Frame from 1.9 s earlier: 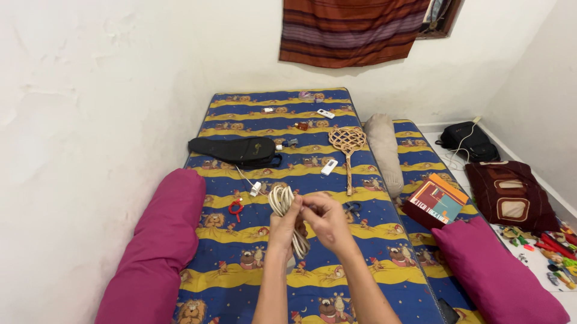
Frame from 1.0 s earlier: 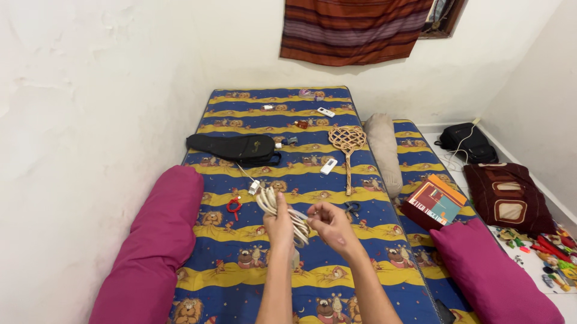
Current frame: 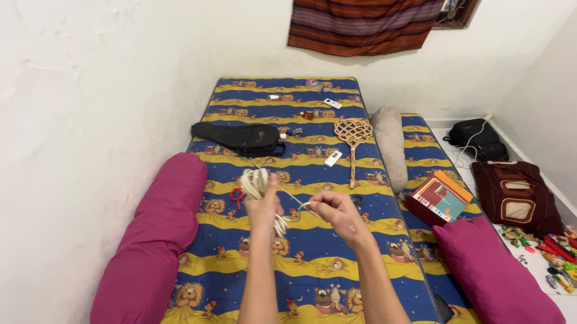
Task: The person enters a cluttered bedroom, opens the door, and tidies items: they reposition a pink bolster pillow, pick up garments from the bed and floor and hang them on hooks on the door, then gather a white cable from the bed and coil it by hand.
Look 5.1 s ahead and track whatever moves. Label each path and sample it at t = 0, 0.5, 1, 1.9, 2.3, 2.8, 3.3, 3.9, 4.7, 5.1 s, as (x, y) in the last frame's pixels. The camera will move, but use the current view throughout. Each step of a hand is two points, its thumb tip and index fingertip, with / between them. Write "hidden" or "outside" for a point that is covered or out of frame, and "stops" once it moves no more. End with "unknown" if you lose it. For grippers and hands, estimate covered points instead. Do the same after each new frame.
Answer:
white extension cable: (265, 200) (289, 208) (277, 209) (284, 213) (288, 210) (292, 211) (276, 214) (231, 220) (286, 214) (298, 221)
left hand: (274, 176)/(278, 191) (296, 180)/(302, 194) (271, 182)/(283, 200) (295, 193)/(297, 202) (292, 204)/(299, 201) (297, 193)/(303, 202) (273, 194)/(283, 201) (210, 197)/(225, 206) (303, 194)/(301, 206) (314, 209)/(309, 217)
right hand: (312, 204)/(310, 209) (306, 194)/(303, 193) (319, 213)/(317, 211) (314, 195)/(310, 191) (302, 207)/(300, 201) (306, 216)/(299, 210) (294, 219)/(303, 215) (332, 215)/(336, 227) (311, 203)/(313, 205) (317, 201)/(318, 203)

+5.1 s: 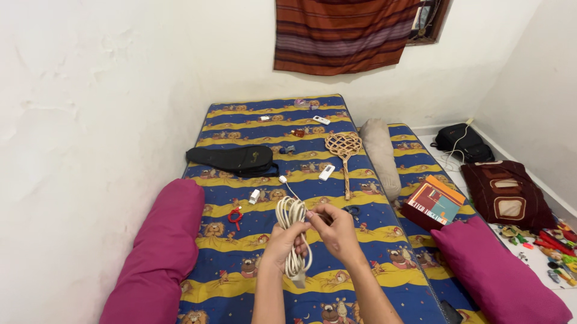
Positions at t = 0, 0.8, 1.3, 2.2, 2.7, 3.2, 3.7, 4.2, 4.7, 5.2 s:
white extension cable: (293, 235) (266, 233) (282, 228) (257, 229) (286, 234) (268, 227) (292, 229) (290, 234) stops
left hand: (308, 222)/(304, 230) (264, 212)/(271, 214) (289, 207)/(293, 216) (268, 205)/(270, 214) (298, 216)/(297, 226) (277, 206)/(282, 213) (301, 209)/(307, 217) (302, 218)/(303, 219) (294, 224)/(298, 227) (295, 213)/(300, 218)
right hand: (309, 214)/(311, 216) (312, 216)/(311, 224) (292, 231)/(291, 227) (313, 217)/(311, 220) (305, 216)/(300, 215) (331, 207)/(328, 204) (324, 210)/(320, 206) (309, 218)/(302, 210) (300, 223)/(301, 218) (297, 228)/(295, 201)

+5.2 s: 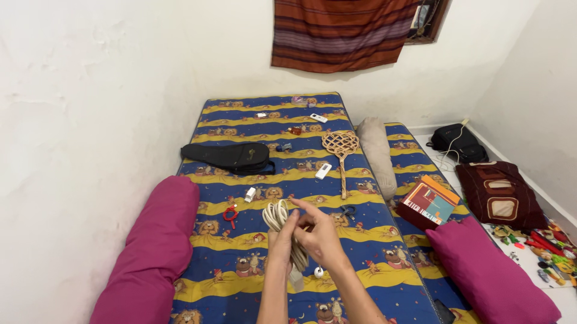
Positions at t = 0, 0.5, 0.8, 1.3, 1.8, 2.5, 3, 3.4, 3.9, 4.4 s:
white extension cable: (285, 234) (251, 236) (238, 236) (278, 234) (272, 230) (260, 225) (260, 228) (284, 235) (280, 238) (286, 243)
left hand: (292, 214)/(296, 218) (243, 213)/(253, 219) (234, 210)/(242, 223) (286, 209)/(288, 226) (279, 205)/(285, 219) (271, 200)/(274, 213) (269, 202)/(271, 215) (294, 213)/(294, 224) (291, 217)/(295, 221) (305, 246)/(304, 240)
right hand: (294, 228)/(292, 202) (302, 242)/(302, 229) (313, 233)/(316, 239) (296, 225)/(291, 227) (298, 228)/(297, 227) (312, 222)/(313, 229) (311, 224)/(308, 226) (303, 223)/(297, 221) (311, 226)/(306, 224) (294, 216)/(289, 212)

